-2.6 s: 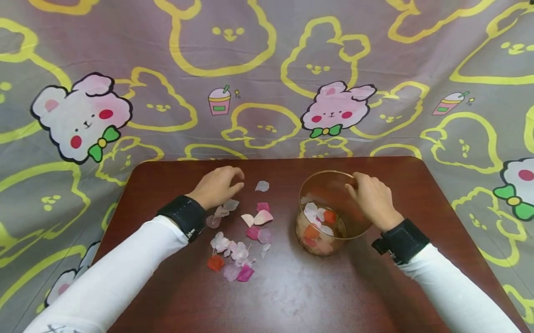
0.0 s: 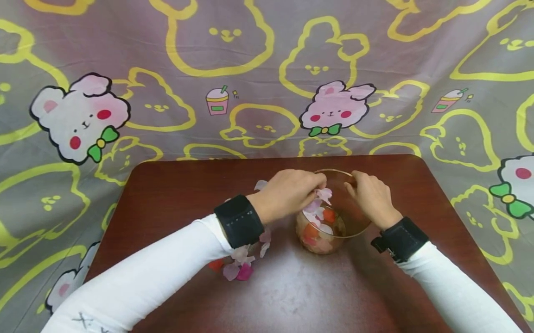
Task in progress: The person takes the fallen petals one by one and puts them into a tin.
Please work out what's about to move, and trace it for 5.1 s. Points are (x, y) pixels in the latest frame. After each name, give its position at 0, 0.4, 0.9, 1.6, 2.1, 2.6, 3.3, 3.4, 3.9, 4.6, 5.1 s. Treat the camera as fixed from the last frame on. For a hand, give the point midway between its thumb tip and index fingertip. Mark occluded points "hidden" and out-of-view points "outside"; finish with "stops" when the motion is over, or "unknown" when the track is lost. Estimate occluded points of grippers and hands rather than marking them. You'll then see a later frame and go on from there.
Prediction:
pale pink petal cluster: (321, 197) (329, 226) hidden hidden hidden hidden hidden hidden hidden hidden hidden
pale lavender petal: (229, 204) (229, 204) (229, 204) (229, 204) (228, 209) (252, 179) (316, 201) (320, 206) hidden hidden hidden
left hand: (306, 191) (314, 216) (283, 186) (215, 196) (217, 207) (243, 179) (304, 199) (307, 206) (310, 210) (244, 192) (211, 232)

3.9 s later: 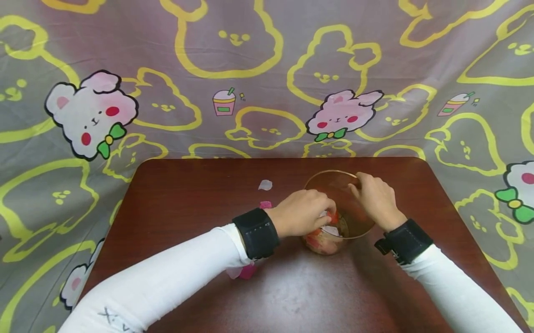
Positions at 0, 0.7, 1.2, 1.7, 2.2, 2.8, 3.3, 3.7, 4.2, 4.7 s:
pale pink blossom with stem: (226, 245) (226, 245) (221, 244) (223, 239) (237, 208) (301, 185) (330, 223) (334, 228) (338, 233) (338, 233)
left hand: (317, 213) (251, 195) (217, 234) (209, 231) (225, 202) (281, 181) (311, 212) (311, 217) (286, 195) (243, 206)

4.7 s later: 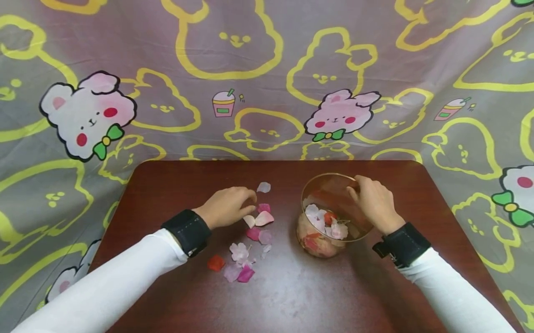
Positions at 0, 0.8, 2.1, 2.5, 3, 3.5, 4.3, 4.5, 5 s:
red-orange petal: (216, 264) (217, 261) (294, 189) (324, 214) hidden hidden hidden hidden hidden
pale pink blossom with stem: (239, 253) (239, 253) (239, 253) (239, 253) (239, 253) (239, 253) (239, 252) (240, 251) (253, 221)
left hand: (245, 206) (207, 255) (282, 187) (308, 209) (306, 207) (254, 202) (227, 248) (225, 246) (234, 220)

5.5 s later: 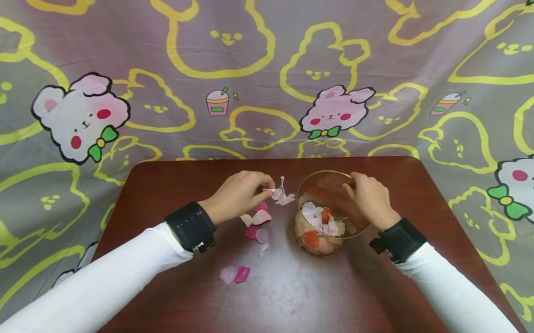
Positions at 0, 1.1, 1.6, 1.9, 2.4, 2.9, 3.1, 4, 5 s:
lilac petal: (228, 275) (228, 275) (228, 275) (228, 275) (228, 275) (224, 269) (228, 256) (289, 200) hidden
left hand: (262, 194) (305, 204) (258, 207) (231, 238) (217, 267) (213, 260) (217, 248) (275, 198) (300, 200)

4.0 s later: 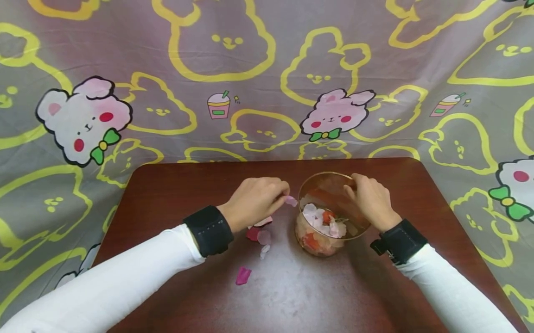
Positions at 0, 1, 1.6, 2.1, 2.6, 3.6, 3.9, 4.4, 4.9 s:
magenta petal: (243, 276) (243, 276) (243, 276) (243, 275) (245, 264) (315, 207) (322, 219) hidden hidden
left hand: (276, 199) (301, 202) (247, 220) (235, 266) (236, 257) (300, 206) (307, 215) (277, 198) (242, 218)

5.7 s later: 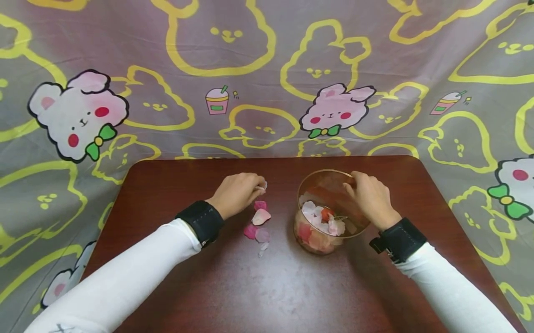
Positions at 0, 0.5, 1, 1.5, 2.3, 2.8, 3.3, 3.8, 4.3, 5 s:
cream petal: (261, 189) (314, 194) hidden hidden hidden hidden hidden hidden hidden hidden
deep pink petal: (260, 204) (260, 204) (260, 204) (260, 205) (260, 206) (256, 204) (287, 168) (325, 211) hidden hidden
left hand: (253, 191) (303, 196) (310, 207) (276, 185) (247, 205) (243, 203) (269, 175) (305, 208) (295, 180) (257, 192)

